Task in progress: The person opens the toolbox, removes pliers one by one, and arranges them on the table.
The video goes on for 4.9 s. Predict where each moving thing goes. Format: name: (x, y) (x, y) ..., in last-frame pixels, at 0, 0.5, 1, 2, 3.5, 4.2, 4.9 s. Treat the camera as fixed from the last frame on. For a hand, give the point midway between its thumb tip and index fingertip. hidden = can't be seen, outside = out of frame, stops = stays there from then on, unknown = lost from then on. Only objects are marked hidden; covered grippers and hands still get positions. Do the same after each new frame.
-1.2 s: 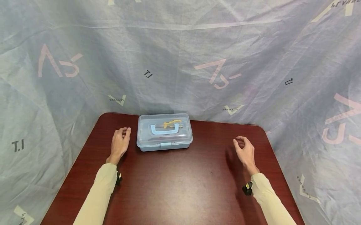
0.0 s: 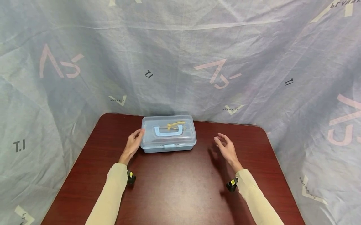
light blue toolbox with clear lid: (169, 134) (174, 136) (179, 137) (183, 144) (182, 166) stops
yellow-handled needle-nose pliers: (173, 125) (179, 128) (184, 130) (188, 136) (188, 157) (191, 160) (191, 160)
left hand: (143, 129) (149, 130) (155, 131) (157, 136) (154, 159) (155, 150) (157, 149)
right hand: (217, 136) (209, 133) (206, 132) (210, 138) (212, 159) (216, 176) (198, 191)

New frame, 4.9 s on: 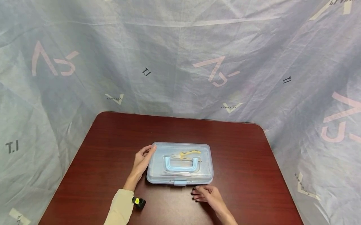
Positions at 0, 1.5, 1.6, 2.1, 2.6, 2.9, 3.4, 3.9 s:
light blue toolbox with clear lid: (180, 164) (186, 171) (185, 170) (186, 170) (185, 170) (185, 170) (185, 171) (183, 168)
left hand: (154, 146) (158, 154) (157, 154) (158, 154) (157, 154) (157, 154) (157, 154) (153, 154)
right hand: (196, 189) (191, 199) (191, 200) (190, 201) (190, 199) (202, 196) (216, 182) (216, 177)

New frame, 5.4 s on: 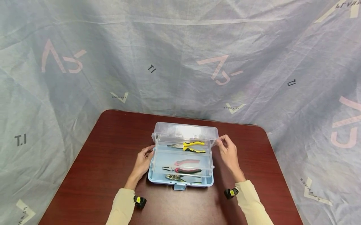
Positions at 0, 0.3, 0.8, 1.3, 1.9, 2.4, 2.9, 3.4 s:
right hand: (218, 141) (218, 135) (214, 132) (211, 131) (209, 136) (212, 129) (205, 119) (191, 120)

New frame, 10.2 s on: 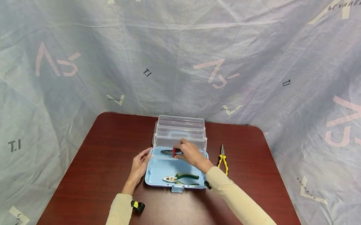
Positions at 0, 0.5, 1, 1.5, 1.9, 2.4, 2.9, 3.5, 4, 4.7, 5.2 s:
red and black pliers: (177, 152) (179, 150) (191, 145) (211, 145) (224, 150) (236, 160) (241, 170) (240, 174) stops
right hand: (174, 154) (175, 153) (187, 145) (211, 140) (225, 144) (237, 153) (243, 163) (241, 168) (242, 164) (223, 162) (204, 168)

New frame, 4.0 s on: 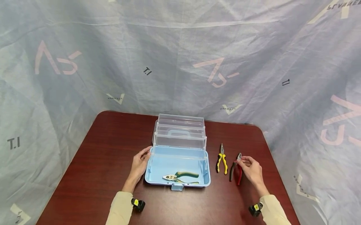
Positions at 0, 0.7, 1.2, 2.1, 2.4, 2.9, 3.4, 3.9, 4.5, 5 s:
green and yellow pliers: (180, 178) (180, 178) (180, 178) (179, 177) (178, 177) (178, 177) (185, 171) (195, 160) (217, 158) (240, 164)
right hand: (240, 159) (221, 157) (202, 162) (179, 174) (176, 178) (177, 179) (181, 173) (193, 159) (216, 154) (241, 158)

